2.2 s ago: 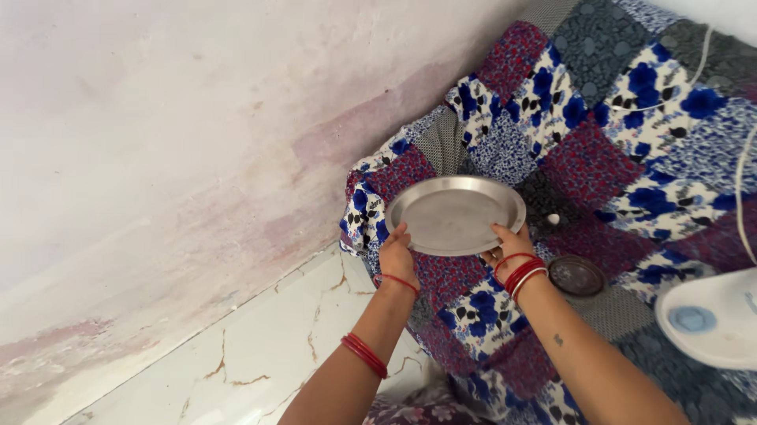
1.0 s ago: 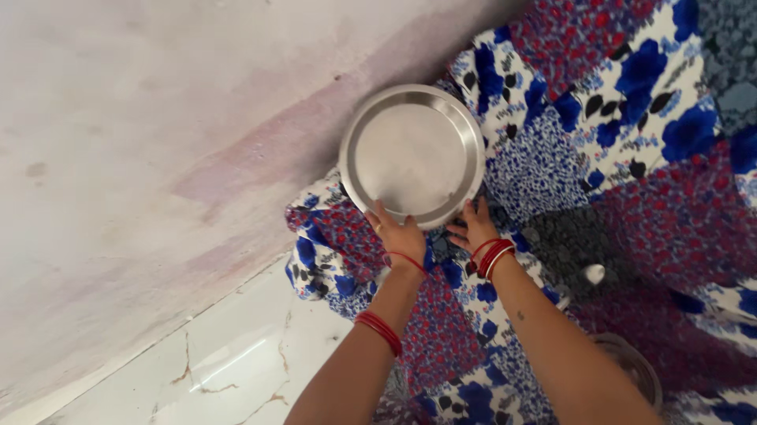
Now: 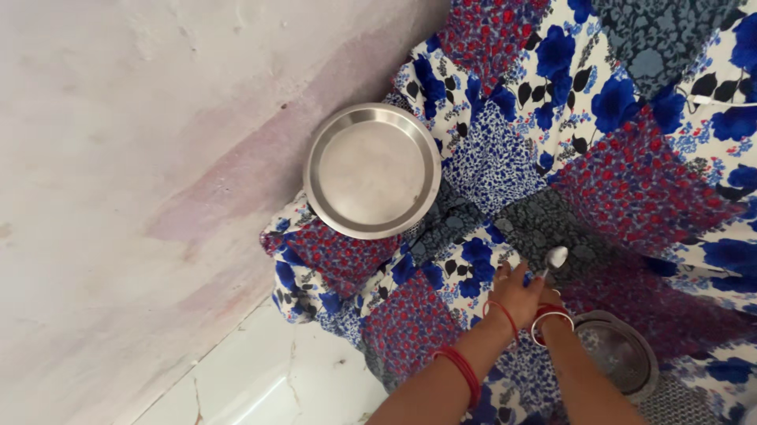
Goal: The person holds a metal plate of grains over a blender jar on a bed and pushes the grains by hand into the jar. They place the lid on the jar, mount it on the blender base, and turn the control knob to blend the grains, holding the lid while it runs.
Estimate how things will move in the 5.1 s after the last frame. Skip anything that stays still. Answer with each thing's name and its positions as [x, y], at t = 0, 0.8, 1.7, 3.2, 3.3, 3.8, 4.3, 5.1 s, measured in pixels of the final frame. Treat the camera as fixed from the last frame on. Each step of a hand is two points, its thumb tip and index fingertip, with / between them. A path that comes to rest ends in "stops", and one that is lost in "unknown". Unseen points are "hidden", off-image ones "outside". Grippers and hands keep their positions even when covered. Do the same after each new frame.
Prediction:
steel spoon: [546, 272] [634, 378] outside outside outside outside stops
left hand: [543, 279]/[525, 260] [585, 354]/[574, 328] outside outside outside outside outside [562, 351]/[553, 333]
right hand: [518, 293]/[528, 287] [615, 366]/[618, 353] outside outside outside outside outside [585, 353]/[579, 339]

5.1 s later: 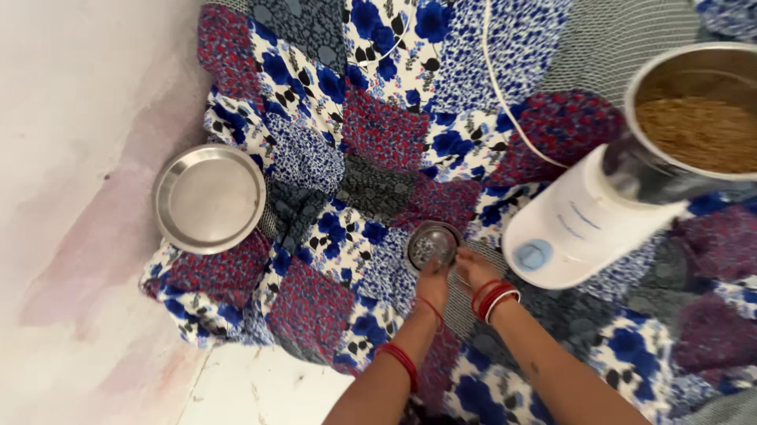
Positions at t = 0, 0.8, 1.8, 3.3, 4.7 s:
round translucent blender lid: [433, 249] [440, 276] outside outside outside
light blue blender knob: [533, 255] [533, 255] [533, 255] [533, 255] [572, 276]
left hand: [445, 264]/[439, 255] [429, 264]/[415, 255] [700, 119]/[702, 84] [691, 125]/[717, 117] [563, 277]/[567, 272]
right hand: [460, 257]/[458, 250] [460, 273]/[468, 265] outside outside outside

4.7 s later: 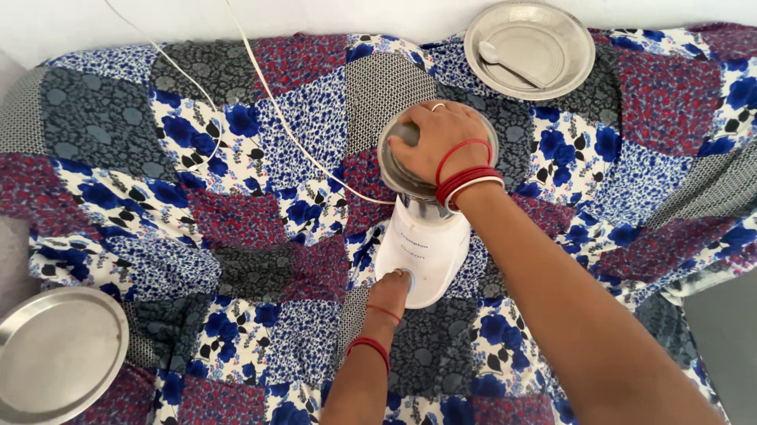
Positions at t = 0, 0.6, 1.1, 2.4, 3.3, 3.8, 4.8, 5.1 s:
left hand: [400, 284]/[402, 278] [384, 199]/[365, 176] [395, 156]/[389, 131] [398, 168]/[399, 132] [404, 160]/[401, 129] [404, 161]/[400, 129] [416, 169]/[399, 130] [432, 202]/[399, 128]
right hand: [393, 140]/[405, 125] [390, 147]/[418, 103] [399, 156]/[426, 98] [405, 152]/[426, 104] [408, 158]/[433, 105] stops

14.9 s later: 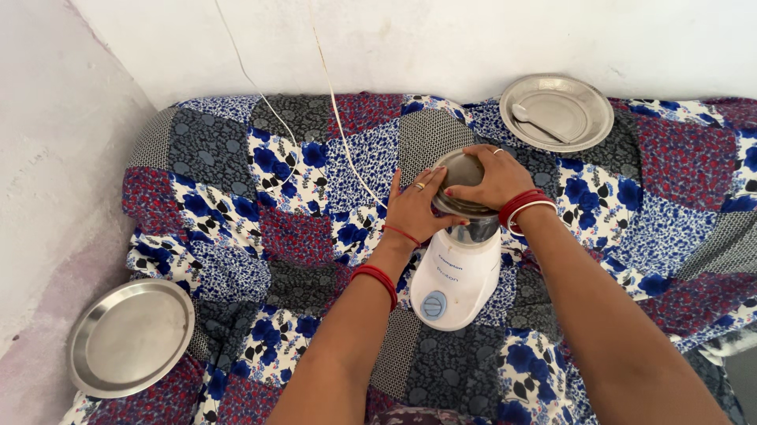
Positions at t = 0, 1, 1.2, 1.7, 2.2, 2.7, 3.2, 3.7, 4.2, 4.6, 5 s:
round translucent blender lid: [472, 182] [471, 182] [470, 181] [467, 182] [470, 182] [468, 180] [463, 178] [456, 179] [449, 178] [443, 178] [442, 177]
left hand: [468, 225]/[442, 168] [468, 225]/[442, 168] [468, 225]/[442, 169] [467, 225]/[441, 169] [466, 225]/[439, 170] [467, 220]/[440, 166] [466, 216]/[438, 163] [461, 213]/[431, 163] [425, 248]/[399, 228] [424, 306]/[419, 303] [421, 304]/[418, 304]

